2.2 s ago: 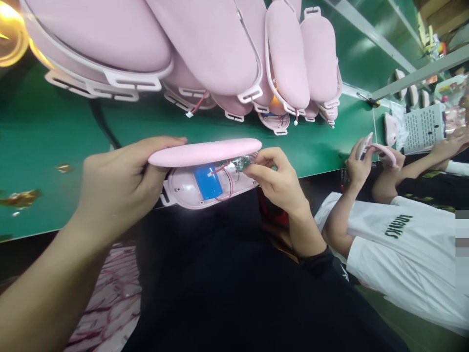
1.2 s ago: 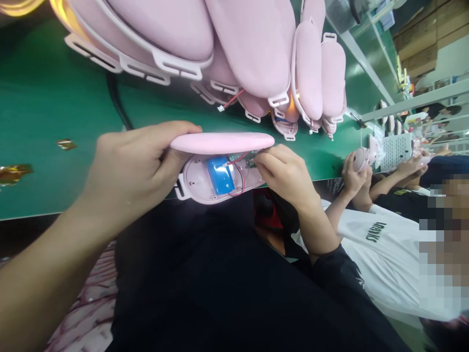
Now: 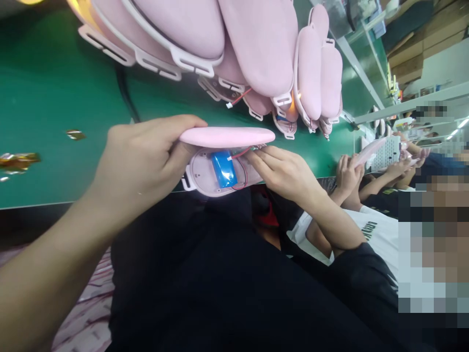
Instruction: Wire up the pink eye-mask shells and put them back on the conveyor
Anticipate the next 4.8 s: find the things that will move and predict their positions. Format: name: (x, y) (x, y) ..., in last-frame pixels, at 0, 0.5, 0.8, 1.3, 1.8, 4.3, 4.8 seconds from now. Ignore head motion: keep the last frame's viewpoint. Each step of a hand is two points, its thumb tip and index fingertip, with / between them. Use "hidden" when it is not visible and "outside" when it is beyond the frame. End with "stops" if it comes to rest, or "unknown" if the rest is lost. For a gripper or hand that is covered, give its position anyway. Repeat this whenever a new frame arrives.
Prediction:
pink eye-mask shell: (226, 157) (222, 158) (224, 153) (243, 153) (235, 152) (273, 179) (273, 179)
left hand: (199, 132)/(212, 127) (198, 138)/(211, 126) (191, 150)/(215, 132) (223, 153)/(236, 135) (215, 148)/(232, 127) unknown
right hand: (258, 165)/(246, 158) (259, 176)/(249, 164) (236, 164)/(237, 174) (266, 153)/(258, 157) (265, 152)/(253, 151) unknown

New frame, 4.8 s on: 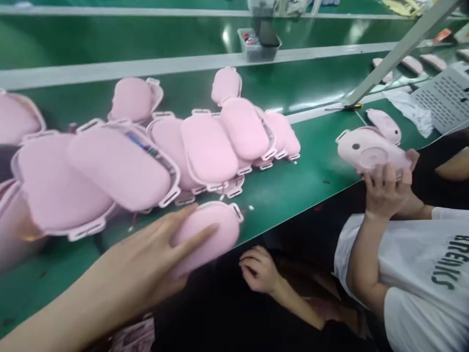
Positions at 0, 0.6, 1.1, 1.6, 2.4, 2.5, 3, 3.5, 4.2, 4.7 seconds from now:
pink eye-mask shell: hidden (190, 239) (193, 231) (201, 227) (202, 225) (201, 225) (206, 222) (205, 224) (196, 223) (205, 220)

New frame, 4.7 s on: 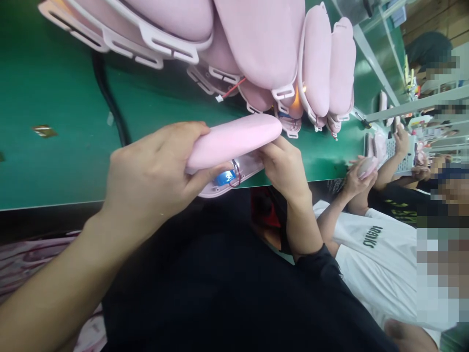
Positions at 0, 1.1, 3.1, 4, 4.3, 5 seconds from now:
pink eye-mask shell: (234, 151) (234, 150) (324, 160) stops
pink eye-mask shell: hidden hidden (262, 187) (222, 159) stops
left hand: (224, 162)/(211, 127) (226, 166)/(211, 130) (223, 198)/(277, 174) (183, 146)/(203, 135) (186, 145)/(202, 134) (190, 146)/(203, 137)
right hand: (262, 149)/(246, 148) (257, 144)/(247, 149) (282, 202)/(279, 197) (261, 164)/(259, 168) (254, 158)/(256, 162) (252, 162)/(250, 165)

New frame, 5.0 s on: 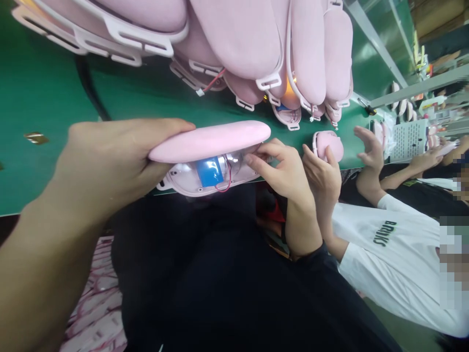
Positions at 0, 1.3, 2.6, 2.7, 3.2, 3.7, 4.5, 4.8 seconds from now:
pink eye-mask shell: (211, 155) (210, 152) (216, 152) (216, 152) (219, 153) (219, 152) stops
right hand: (245, 156)/(244, 159) (241, 148)/(245, 158) (249, 160)/(242, 161) (245, 162)/(242, 166) (253, 155)/(247, 159) (254, 152)/(242, 155) stops

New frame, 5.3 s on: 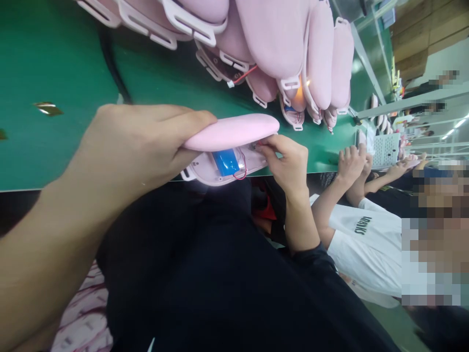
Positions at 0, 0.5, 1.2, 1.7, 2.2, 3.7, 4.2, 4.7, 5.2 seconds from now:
pink eye-mask shell: (230, 146) (235, 148) (304, 147) (351, 151) (351, 151) hidden hidden hidden hidden
pink eye-mask shell: hidden hidden (433, 67) (409, 104) (381, 148) (243, 147) (238, 145) (231, 143) (234, 144)
left hand: (203, 132)/(211, 124) (207, 137)/(210, 128) (305, 175)/(317, 156) unknown
right hand: (262, 142)/(252, 145) (266, 156)/(249, 152) (245, 197)/(246, 191) (349, 166)/(343, 153) (312, 171)/(305, 169) (265, 148)/(263, 152) (269, 145)/(261, 148) (268, 119)/(262, 120) (268, 133)/(261, 129)

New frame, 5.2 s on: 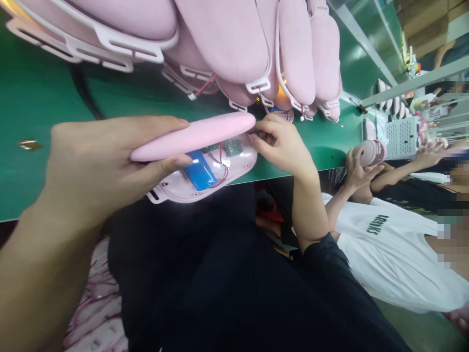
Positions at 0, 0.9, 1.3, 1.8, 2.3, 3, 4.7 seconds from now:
pink eye-mask shell: (199, 154) (194, 155) (191, 154) (181, 152) (180, 151) (180, 149) (190, 150)
right hand: (249, 136)/(243, 133) (258, 147)/(254, 152) (237, 155)/(238, 157) (233, 150)/(232, 153) (234, 146)/(229, 148) (232, 143)/(231, 139) (230, 145)/(225, 151)

